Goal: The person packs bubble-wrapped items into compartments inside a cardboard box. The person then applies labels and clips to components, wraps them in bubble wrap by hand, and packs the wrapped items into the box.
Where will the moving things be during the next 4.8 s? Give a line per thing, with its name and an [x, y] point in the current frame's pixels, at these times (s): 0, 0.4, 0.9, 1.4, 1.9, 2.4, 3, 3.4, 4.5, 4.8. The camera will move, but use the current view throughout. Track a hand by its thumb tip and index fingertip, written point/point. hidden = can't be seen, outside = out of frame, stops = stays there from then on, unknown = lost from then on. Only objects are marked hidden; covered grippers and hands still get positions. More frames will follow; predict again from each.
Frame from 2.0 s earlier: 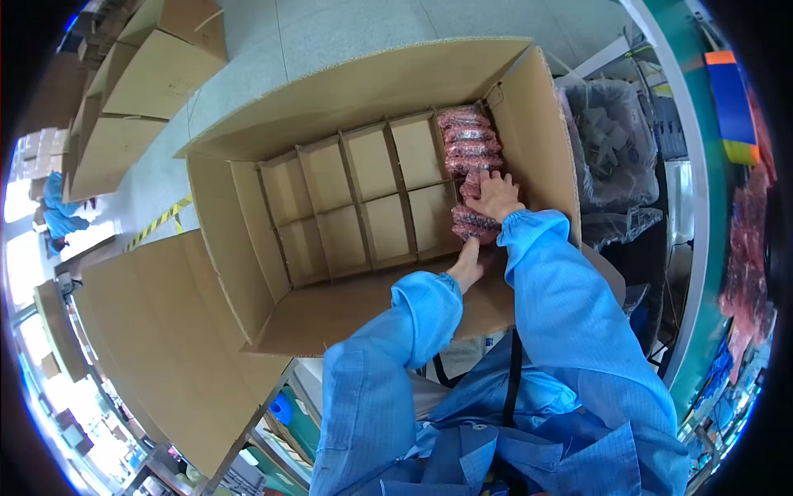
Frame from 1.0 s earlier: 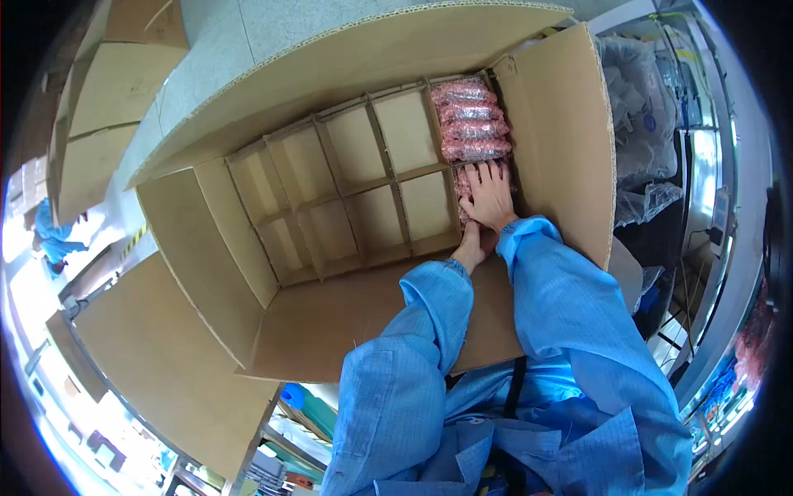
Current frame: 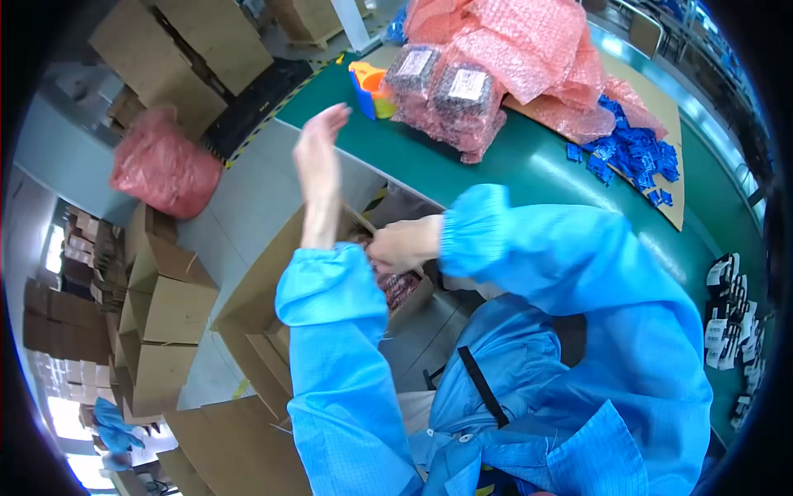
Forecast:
bundle of pink bubble-wrapped items: [466, 107] [470, 104] [466, 108] [447, 148] [440, 144] [440, 145] [440, 157] [433, 188] [335, 278] [336, 279]
left hand: [317, 116]/[338, 106] [496, 83]/[469, 61] [495, 112]/[464, 70] [467, 183]/[396, 151] [449, 171]/[388, 126] [447, 175]/[384, 133] [447, 190]/[384, 146] [447, 220]/[374, 185] [332, 279]/[355, 266] [339, 277]/[355, 274]
right hand: [379, 271]/[386, 263] [516, 111]/[511, 106] [484, 84]/[481, 91] [483, 127]/[478, 120] [480, 128]/[481, 114] [475, 134]/[475, 117] [479, 152]/[479, 131] [467, 185]/[470, 152] [324, 275]/[324, 263] [324, 279]/[324, 268]

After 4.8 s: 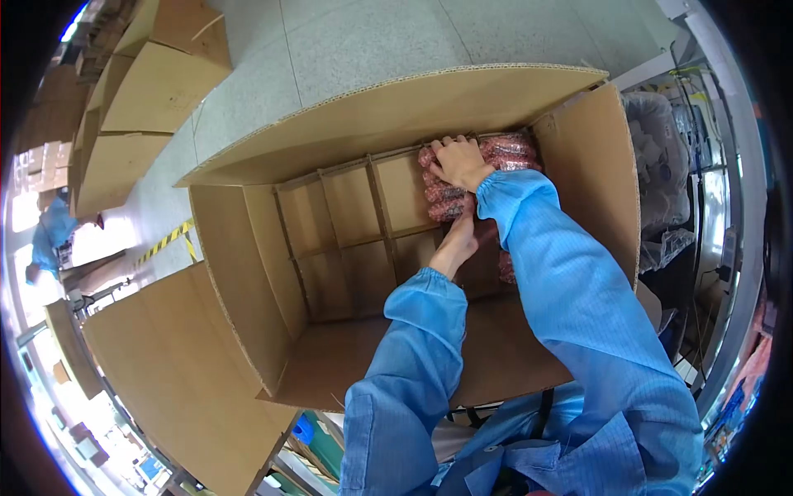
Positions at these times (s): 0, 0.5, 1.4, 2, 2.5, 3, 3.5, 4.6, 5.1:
bundle of pink bubble-wrapped items: hidden hidden hidden hidden hidden hidden hidden [597, 453] [516, 391]
left hand: [463, 191]/[483, 197] [471, 203]/[476, 200] [570, 219]/[567, 172] unknown
right hand: [431, 168]/[439, 149] [436, 165]/[448, 155] [610, 346]/[606, 313] unknown

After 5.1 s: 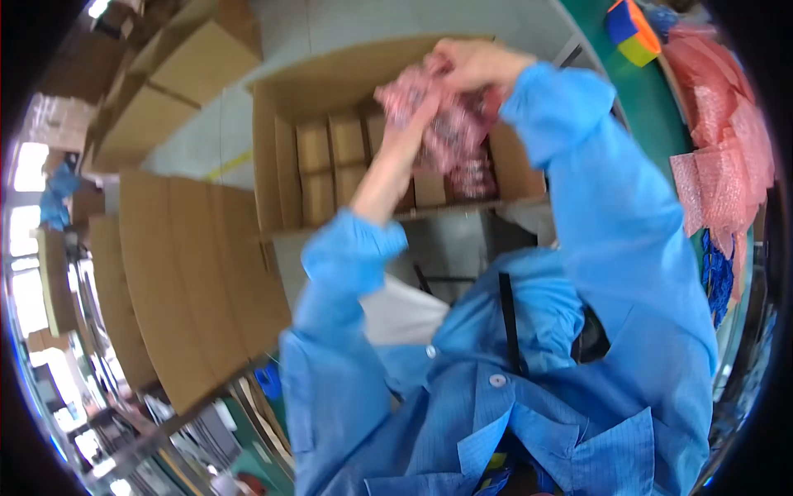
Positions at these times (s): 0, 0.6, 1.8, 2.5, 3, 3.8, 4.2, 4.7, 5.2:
bundle of pink bubble-wrapped items: [439, 114] [429, 155] [442, 185] [437, 198] [432, 192] [434, 193] [434, 188] [438, 180] [441, 175]
left hand: [430, 98]/[428, 94] [417, 121]/[420, 142] [434, 172]/[445, 180] [439, 191]/[449, 199] [433, 188]/[432, 193] [429, 184]/[443, 193] [432, 200]/[435, 214] [436, 187]/[429, 200] unknown
right hand: [440, 88]/[433, 59] [428, 129]/[430, 141] [438, 172]/[444, 160] [424, 177]/[415, 169] [427, 172]/[410, 157] [423, 170]/[412, 156] [420, 180]/[423, 154] [424, 167]/[425, 149] [533, 181]/[522, 173]

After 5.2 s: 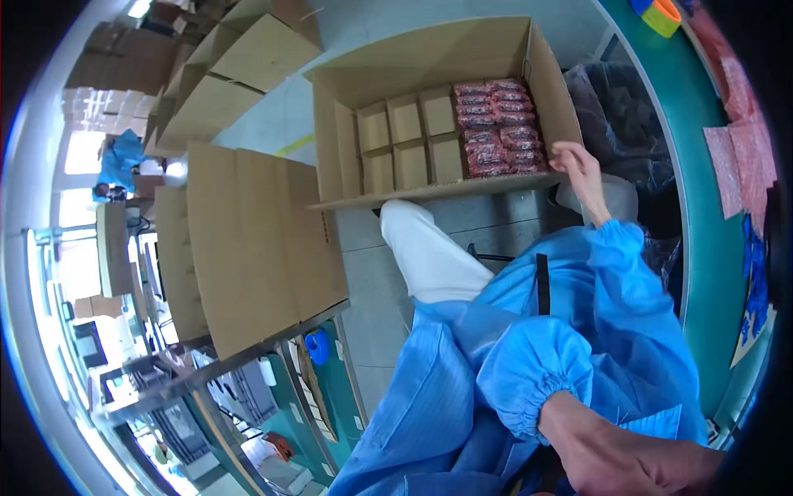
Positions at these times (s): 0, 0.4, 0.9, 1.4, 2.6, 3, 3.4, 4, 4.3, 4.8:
pink bubble wrap bag: [725, 170] [725, 170] [725, 170] [725, 170] [725, 170] [725, 170] [729, 172] [720, 231] stops
right hand: [564, 150]/[555, 143] [636, 197]/[628, 184] [706, 215]/[719, 196] [683, 208]/[701, 173] [684, 218]/[699, 177] [673, 217]/[695, 194] [678, 362]/[695, 352] [688, 373]/[698, 369] [687, 378]/[696, 374] unknown

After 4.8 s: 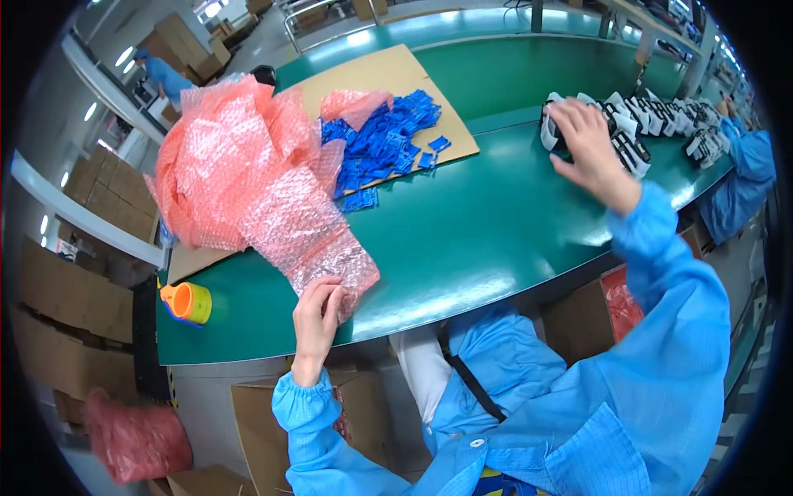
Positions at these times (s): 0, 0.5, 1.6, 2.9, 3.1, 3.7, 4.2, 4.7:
black cartridge with white label: [560, 126] [552, 121] [421, 277] [413, 274] [421, 279] [412, 286] [421, 290] [429, 241]
left hand: [337, 290]/[339, 289] [362, 301]/[344, 279] [423, 294]/[414, 274] [442, 281]/[389, 264] [448, 274]/[384, 254] [440, 294]/[401, 261] [444, 305]/[403, 269] [428, 281]/[383, 254]
right hand: [558, 161]/[543, 119] [562, 126]/[540, 98] [452, 281]/[446, 270] [437, 255]/[420, 251] [436, 258]/[427, 252] [444, 268]/[434, 262] [425, 273]/[427, 252] [440, 241]/[441, 239]

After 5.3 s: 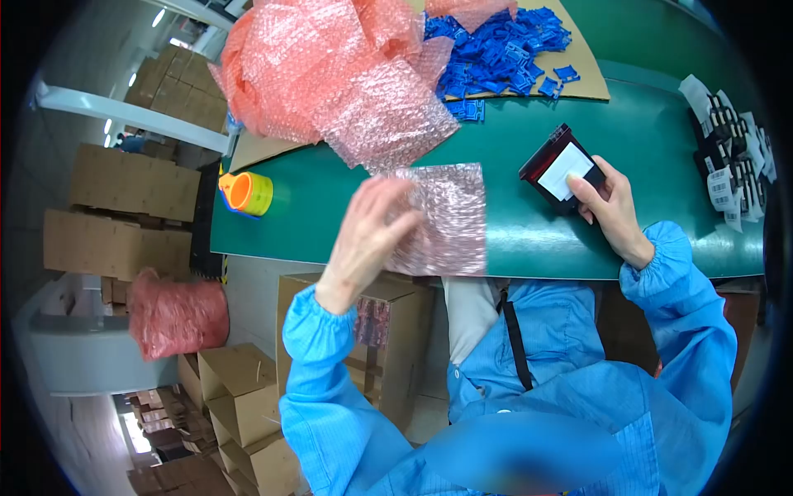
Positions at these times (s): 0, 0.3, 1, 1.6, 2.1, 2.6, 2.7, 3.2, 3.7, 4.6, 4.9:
pink bubble wrap bag: [434, 219] [421, 217] [447, 213] [510, 222] [502, 205] [504, 205] [504, 204] [505, 204] [502, 206] [489, 204] [488, 202]
black cartridge with white label: [564, 170] [560, 174] [514, 222] [505, 219] [495, 191] [497, 191] [497, 191] [496, 191] [494, 192] [486, 191] [486, 188]
small blue plastic clip: [566, 74] [566, 74] [566, 74] [566, 74] [566, 74] [571, 76] [569, 71] [578, 101] [589, 142] hidden hidden
small blue plastic clip: [550, 88] [550, 88] [550, 88] [550, 88] [550, 88] [550, 88] [550, 88] [549, 90] [587, 146] hidden hidden
left hand: [402, 226]/[416, 217] [447, 241]/[448, 231] [464, 231]/[460, 223] [549, 240]/[552, 230] [535, 242]/[534, 231] [535, 245]/[536, 236] [536, 244]/[535, 234] [533, 242]/[534, 235] [527, 236]/[523, 230] [508, 258]/[488, 250] [495, 247]/[476, 245]
right hand: [569, 180]/[569, 172] [568, 185]/[567, 172] [512, 214]/[521, 213] [525, 232]/[515, 212] [561, 207]/[552, 206] [577, 90]/[574, 76] [574, 87]/[573, 75] [552, 104]/[553, 86] [595, 159]/[590, 140] [512, 255]/[501, 237] [516, 255]/[508, 236]

